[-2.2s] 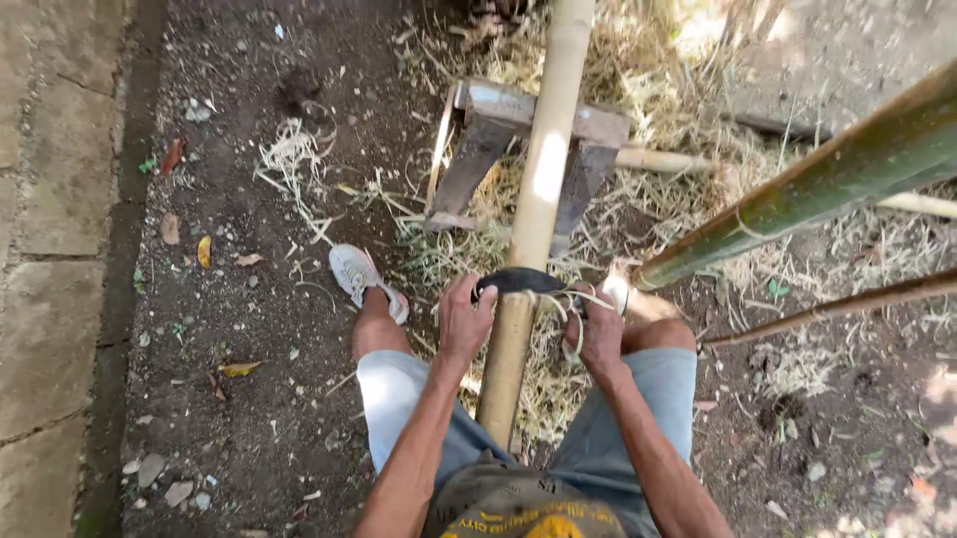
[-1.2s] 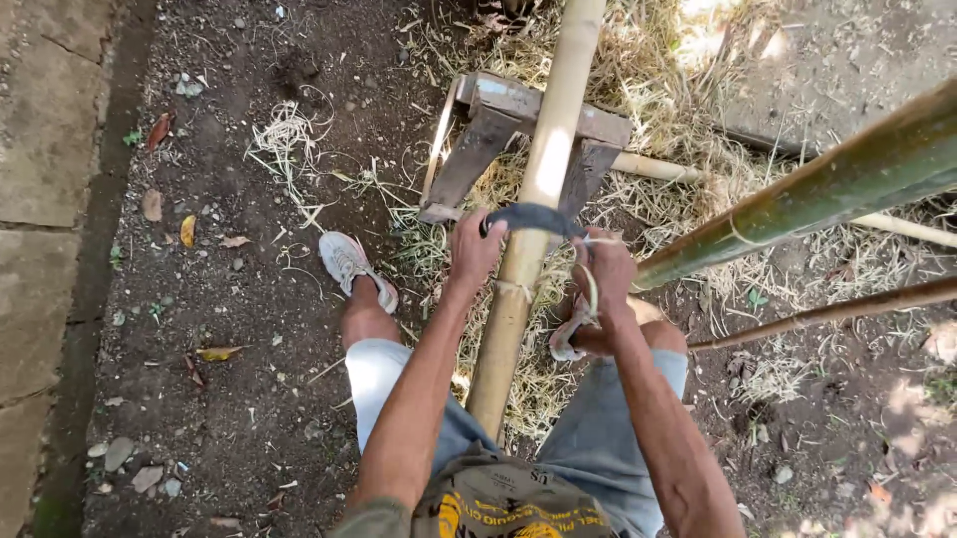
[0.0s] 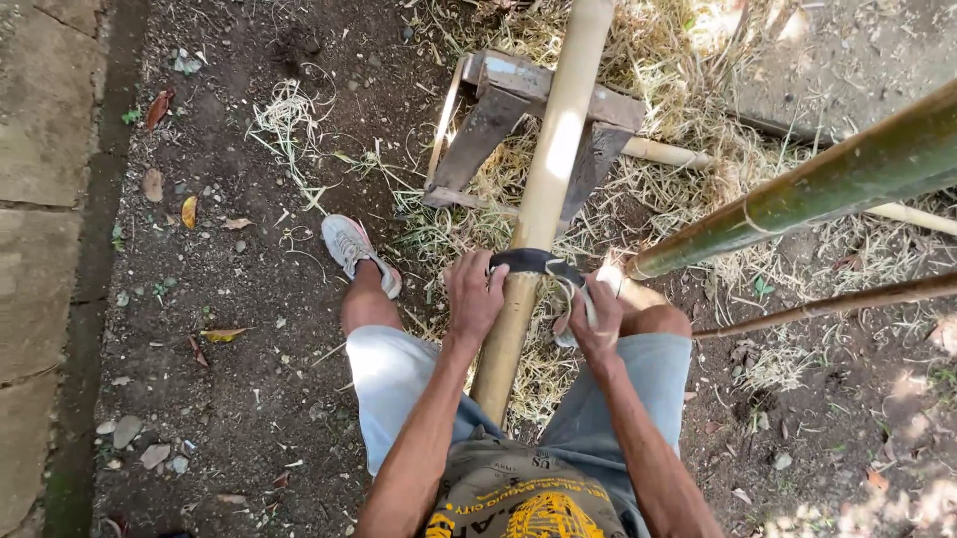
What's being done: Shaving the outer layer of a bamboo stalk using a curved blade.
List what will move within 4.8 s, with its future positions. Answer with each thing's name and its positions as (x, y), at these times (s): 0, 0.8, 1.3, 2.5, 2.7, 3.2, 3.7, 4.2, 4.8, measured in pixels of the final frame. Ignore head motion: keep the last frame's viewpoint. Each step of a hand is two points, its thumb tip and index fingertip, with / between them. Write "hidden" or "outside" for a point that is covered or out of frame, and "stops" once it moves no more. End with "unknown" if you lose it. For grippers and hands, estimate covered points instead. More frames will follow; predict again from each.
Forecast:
curved dark sickle blade: (535, 262) (528, 252) (540, 195) (542, 260) (547, 232) (551, 175) (530, 255) (548, 172) (533, 238)
pale shaved bamboo stalk: (544, 194) (544, 194) (544, 194) (547, 158) (543, 178) stops
left hand: (506, 263)/(496, 257) (493, 258)/(492, 256) (505, 203)/(501, 210) (546, 219)/(518, 188) (518, 214)/(508, 197) (513, 179)/(509, 178) (494, 258)/(485, 244) (510, 175)/(506, 163) (488, 248)/(488, 232)
right hand: (579, 291)/(583, 278) (572, 275)/(578, 261) (584, 214)/(586, 207) (565, 283)/(572, 264) (576, 256)/(582, 240) (584, 200)/(588, 199) (564, 281)/(573, 266) (582, 196)/(586, 194) (570, 265)/(579, 249)

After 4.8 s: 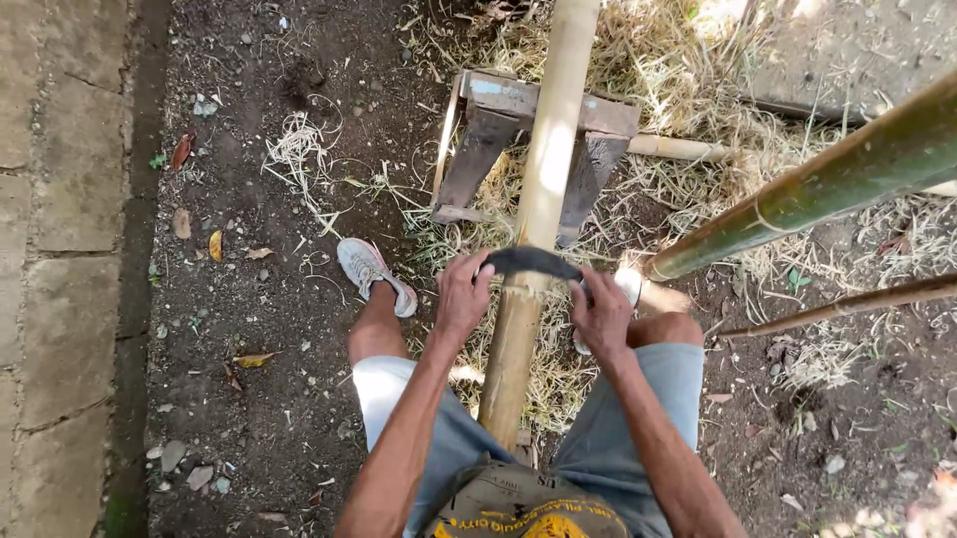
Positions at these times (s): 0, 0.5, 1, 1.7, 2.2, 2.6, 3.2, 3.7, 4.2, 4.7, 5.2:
curved dark sickle blade: (534, 260) (536, 240) (536, 213) (536, 248) (530, 262) (544, 236) (543, 261) (558, 210) (544, 277) (546, 280) (555, 246)
pale shaved bamboo stalk: (541, 206) (541, 206) (541, 206) (541, 206) (541, 206) (541, 206) (541, 206) (541, 206) (541, 206) (538, 179) (544, 204)
left hand: (489, 273)/(489, 256) (490, 243)/(491, 233) (492, 224)/(486, 210) (487, 256)/(491, 249) (481, 268)/(485, 259) (493, 238)/(502, 234) (497, 262)/(504, 263) (518, 210)/(521, 209) (502, 274)/(504, 278) (546, 250)/(521, 219) (525, 243)/(517, 237)
right hand: (573, 286)/(581, 269) (576, 268)/(584, 257) (582, 236)/(584, 226) (574, 279)/(585, 263) (564, 293)/(582, 298) (590, 264)/(593, 249) (567, 282)/(592, 296) (582, 232)/(602, 247) (564, 293)/(587, 302) (557, 296)/(578, 302) (574, 262)/(584, 271)

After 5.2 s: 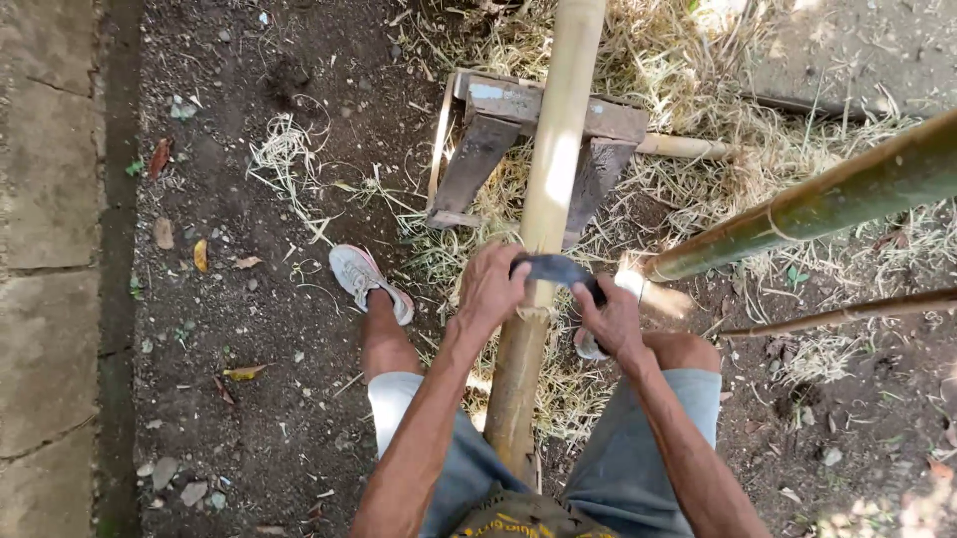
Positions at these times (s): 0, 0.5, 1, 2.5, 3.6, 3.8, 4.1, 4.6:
curved dark sickle blade: (558, 269) (549, 222) (538, 288) (533, 300) (530, 293) (534, 230) (527, 281) (541, 240)
left hand: (528, 267)/(519, 261) (509, 225)/(511, 227) (496, 290)/(493, 285) (484, 303)/(485, 299) (485, 309)/(479, 298) (489, 239)/(489, 238) (479, 290)/(484, 284) (496, 250)/(498, 253)
right hand: (576, 286)/(586, 293) (567, 238)/(580, 227) (573, 303)/(583, 284) (574, 330)/(584, 323) (576, 329)/(583, 309) (579, 254)/(587, 252) (573, 309)/(583, 296) (589, 264)/(602, 273)

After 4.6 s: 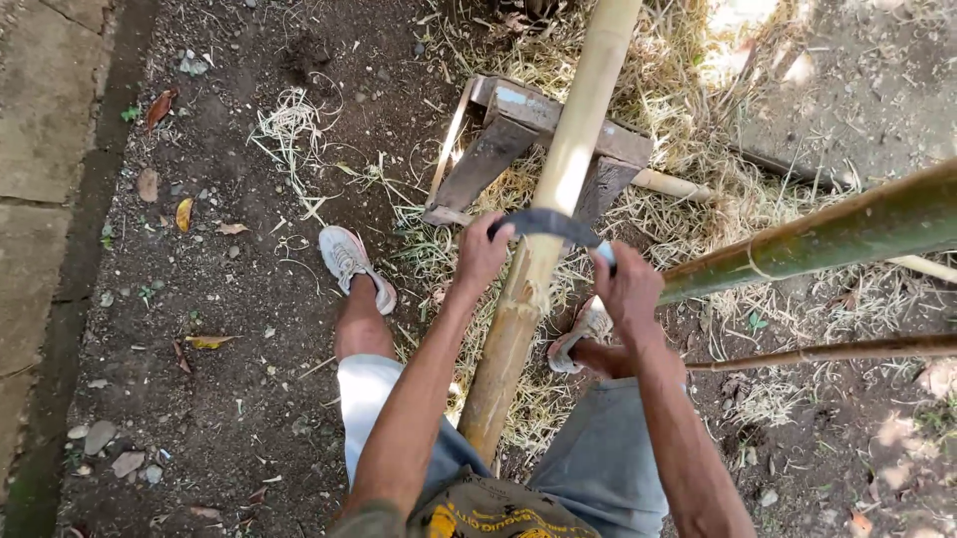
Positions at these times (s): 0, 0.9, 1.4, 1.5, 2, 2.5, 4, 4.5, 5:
curved dark sickle blade: (552, 223) (554, 214) (526, 289) (530, 269) (539, 241) (541, 217) (539, 222) (514, 271) (501, 197)
pale shaved bamboo stalk: (553, 206) (553, 206) (553, 206) (553, 206) (553, 206) (553, 206) (553, 206) (553, 206) (545, 179)
left hand: (507, 226)/(508, 231) (508, 223)/(511, 227) (483, 296)/(484, 291) (490, 285)/(490, 287) (501, 250)/(503, 251) (501, 233)/(504, 237) (497, 231)/(500, 229) (475, 283)/(466, 263) (510, 360)/(480, 330)
right hand: (596, 250)/(605, 262) (596, 236)/(603, 234) (569, 318)/(578, 296) (576, 300)/(581, 282) (586, 269)/(591, 253) (583, 234)/(588, 224) (581, 246)/(589, 234) (556, 302)/(563, 281) (550, 236)/(557, 217)

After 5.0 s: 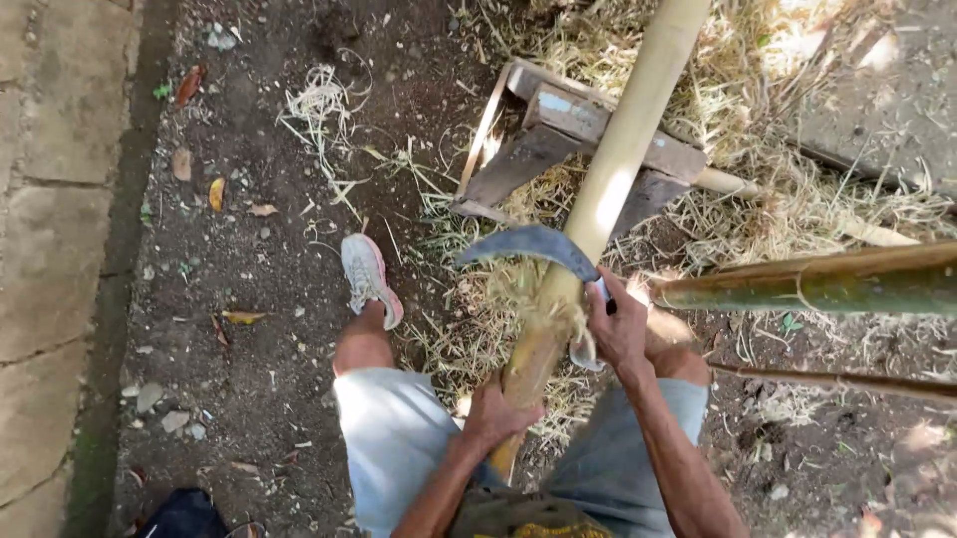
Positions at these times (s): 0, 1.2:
curved dark sickle blade: (544, 242) (605, 209)
pale shaved bamboo stalk: (591, 224) (645, 259)
left hand: (541, 407)/(511, 368) (564, 421)/(530, 389)
right hand: (592, 287)/(600, 267) (619, 290)/(614, 286)

